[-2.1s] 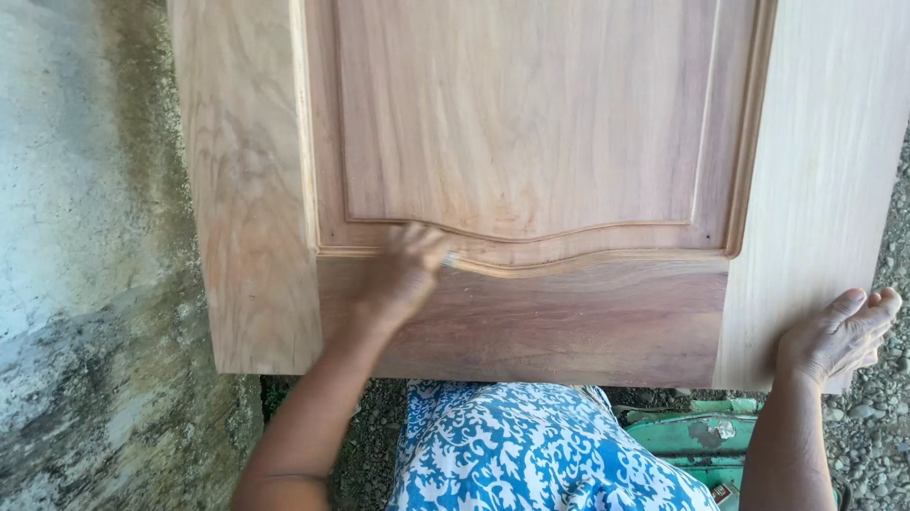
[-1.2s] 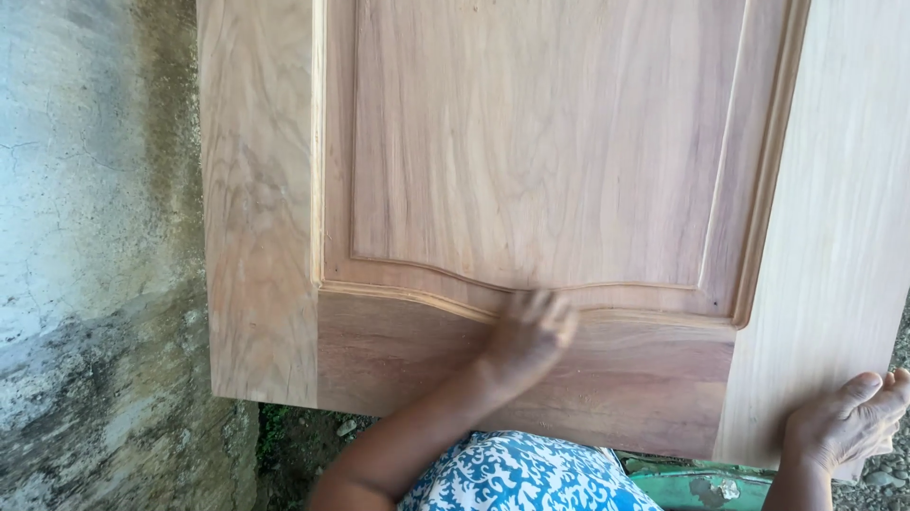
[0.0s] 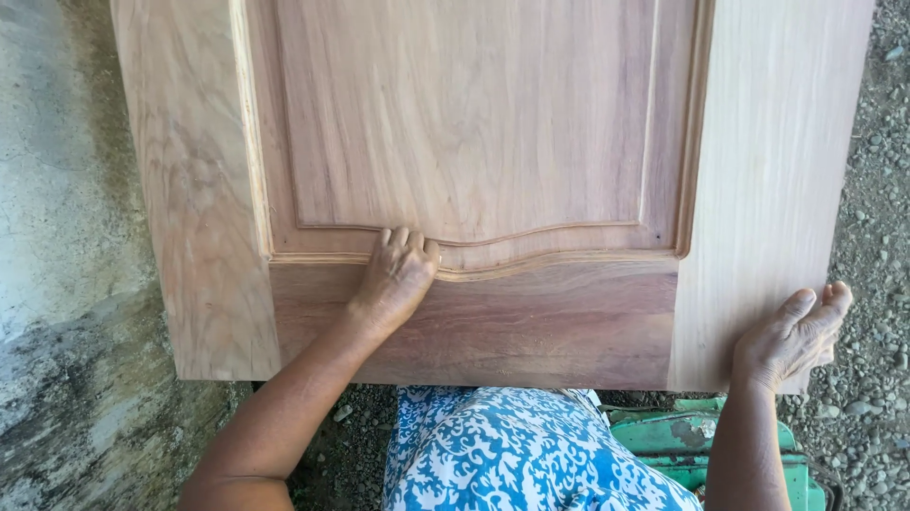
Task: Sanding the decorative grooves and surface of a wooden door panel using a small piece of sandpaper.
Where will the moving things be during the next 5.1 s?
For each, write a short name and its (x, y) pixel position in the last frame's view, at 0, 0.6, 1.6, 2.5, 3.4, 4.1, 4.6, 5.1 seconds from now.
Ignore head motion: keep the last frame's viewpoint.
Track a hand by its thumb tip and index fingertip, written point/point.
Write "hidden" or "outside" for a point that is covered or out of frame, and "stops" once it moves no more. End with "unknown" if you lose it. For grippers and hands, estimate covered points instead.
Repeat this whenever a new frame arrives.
small folded dark sandpaper: hidden hidden (496, 256) hidden hidden hidden (501, 273) (620, 246)
left hand: (414, 260)/(418, 255) (447, 255)/(455, 243) (473, 261)/(487, 251) (627, 241)/(631, 242) (601, 241)/(605, 241) (623, 227)/(625, 234) (495, 261)/(493, 254) (616, 226)/(603, 230)
right hand: (811, 289)/(844, 287) (800, 295)/(837, 290) (794, 301)/(835, 293) stops

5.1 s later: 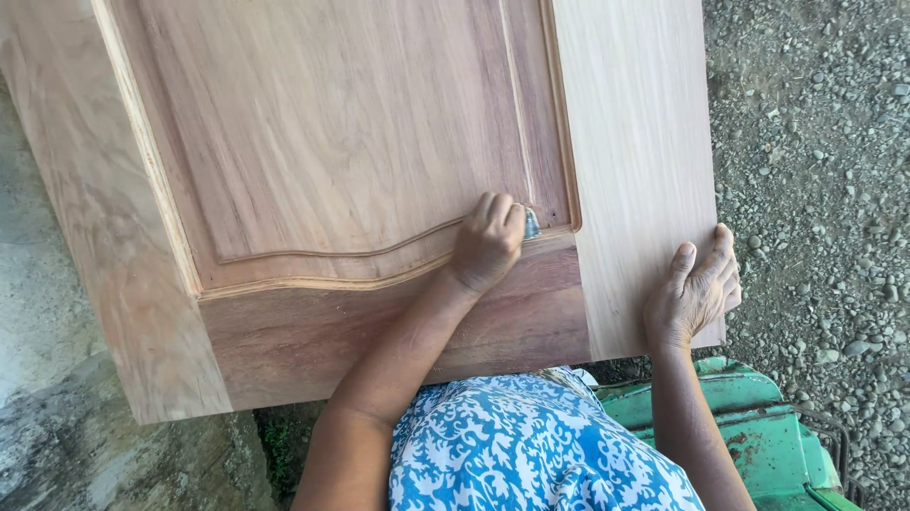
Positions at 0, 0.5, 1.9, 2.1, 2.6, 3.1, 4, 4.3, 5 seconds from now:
small folded dark sandpaper: (529, 224) (523, 226) (263, 252) (201, 263) (225, 277) (259, 279) (294, 256) (276, 265) (278, 262)
left hand: (521, 206)/(511, 212) (511, 209)/(502, 217) (223, 275)/(200, 231) (177, 268)/(72, 224) (203, 284)/(217, 278) (240, 281)/(246, 280) (285, 257)/(279, 254) (267, 261)/(258, 265) (275, 262)/(262, 268)
right hand: (685, 243)/(726, 228) (692, 246)/(730, 232) (298, 246)/(308, 245) (248, 254)/(252, 245) (243, 288)/(240, 280) (274, 297)/(267, 287) (626, 299)/(626, 289) (638, 285)/(652, 272) (642, 282)/(661, 272)

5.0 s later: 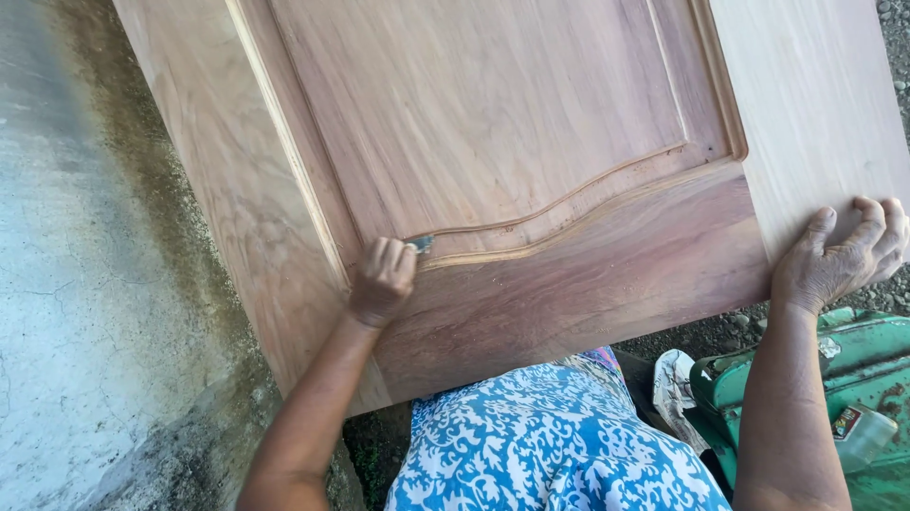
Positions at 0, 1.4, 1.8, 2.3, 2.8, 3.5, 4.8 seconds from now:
small folded dark sandpaper: (421, 246) (411, 247) (485, 235) (555, 210) (649, 168) (672, 164) (697, 159)
left hand: (419, 245)/(406, 253) (402, 238)/(395, 252) (485, 238)/(471, 243) (538, 221)/(536, 227) (629, 178)/(628, 188) (659, 168)/(658, 168) (691, 147)/(684, 159)
right hand: (821, 228)/(849, 213) (839, 221)/(875, 206) (820, 230)/(846, 212) (802, 234)/(836, 215) outside outside outside

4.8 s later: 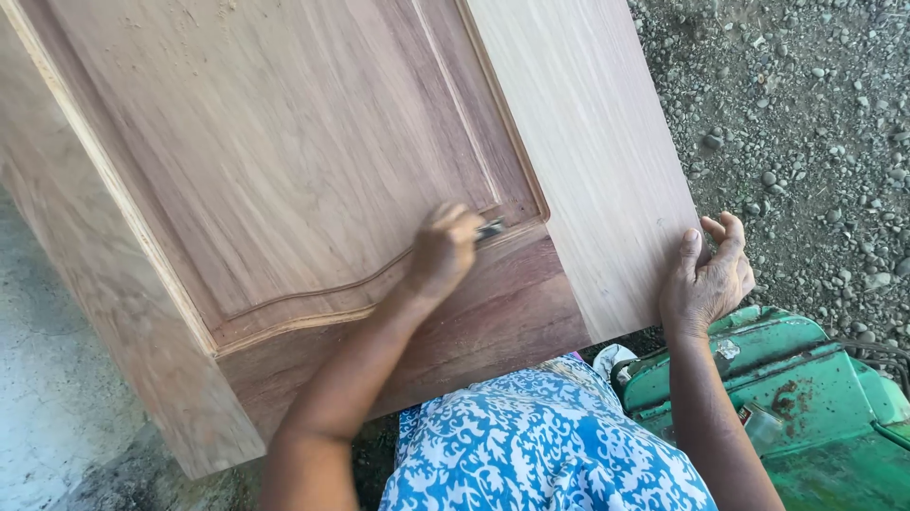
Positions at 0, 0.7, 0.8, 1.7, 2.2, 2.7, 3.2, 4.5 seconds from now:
small folded dark sandpaper: (489, 229) (512, 223) (460, 249) (390, 293) (367, 310) (344, 324) (265, 343) (236, 357)
left hand: (480, 219)/(480, 229) (487, 210)/(491, 229) (446, 237)/(454, 250) (372, 291)/(377, 296) (346, 301)/(354, 312) (324, 310)/(329, 323) (239, 334)/(245, 346) (223, 353)/(230, 356)
right hand: (691, 233)/(725, 214) (690, 231)/(726, 213) (689, 234)/(725, 215) (510, 265)/(541, 242) (504, 261)/(535, 239) (500, 261)/(533, 239) (519, 258)/(545, 237) (530, 258)/(552, 239)

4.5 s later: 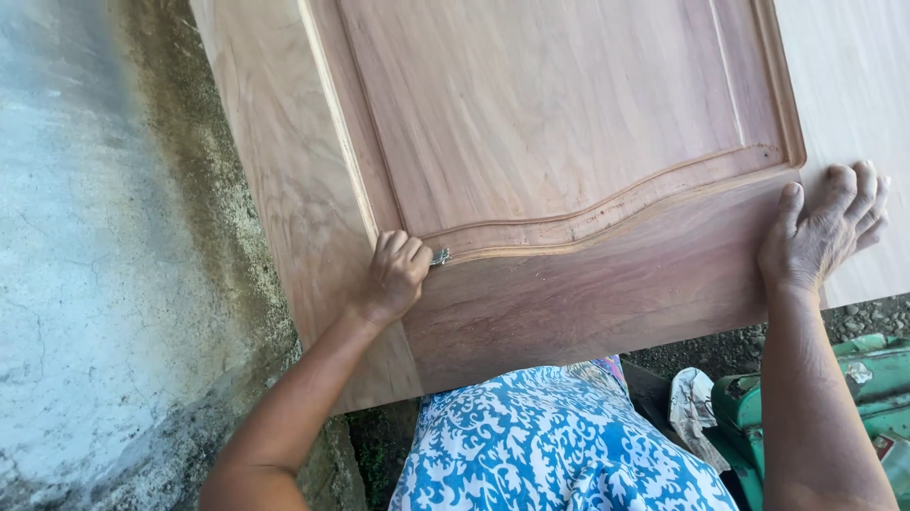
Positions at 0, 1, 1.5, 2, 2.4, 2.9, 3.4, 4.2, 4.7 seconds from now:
small folded dark sandpaper: (439, 257) (528, 249) (551, 244) (600, 232) (650, 216) (779, 176) (742, 166) (728, 173) (709, 179)
left hand: (429, 249)/(431, 256) (527, 238)/(515, 239) (553, 229)/(532, 240) (578, 219)/(586, 226) (637, 210)/(644, 209) (761, 161)/(753, 175) (737, 165)/(725, 176) (715, 182)/(714, 192) (697, 185)/(694, 200)
right hand: (793, 205)/(827, 187) (780, 195)/(819, 178) (780, 192)/(823, 176) outside outside outside outside outside outside

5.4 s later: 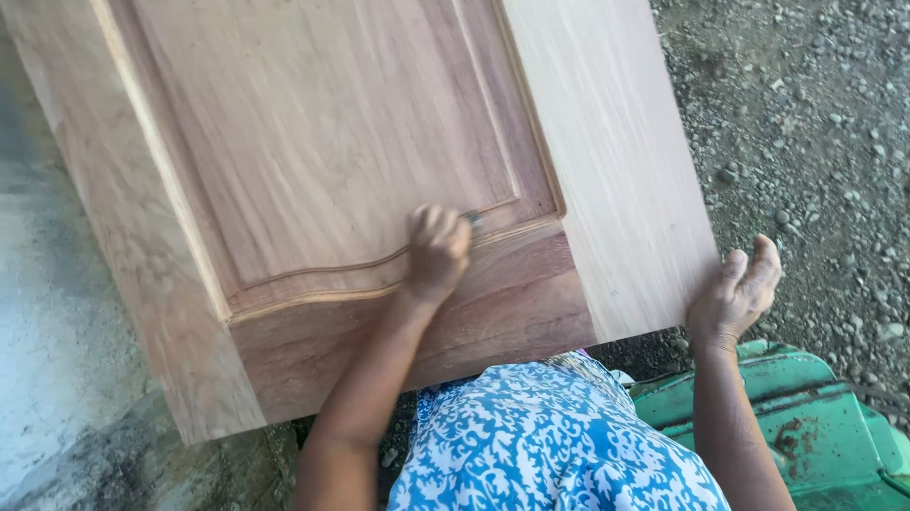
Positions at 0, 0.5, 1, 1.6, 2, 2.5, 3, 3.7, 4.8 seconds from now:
small folded dark sandpaper: (472, 220) (403, 257) (332, 281) (323, 275) (285, 287) (122, 293) (238, 310) (247, 301) (259, 296)
left hand: (467, 217)/(461, 232) (399, 257)/(395, 263) (320, 281)/(315, 289) (309, 270)/(308, 274) (286, 281)/(275, 290) (127, 292)/(123, 299) (226, 313)/(224, 314) (237, 308)/(237, 303) (250, 298)/(249, 293)
right hand: (738, 252)/(762, 239) (734, 245)/(761, 238) (693, 256)/(749, 237) (528, 256)/(580, 239) (528, 254)/(578, 237) (553, 259)/(596, 247) (557, 265)/(591, 253) (540, 264)/(572, 248) (531, 261)/(568, 246)

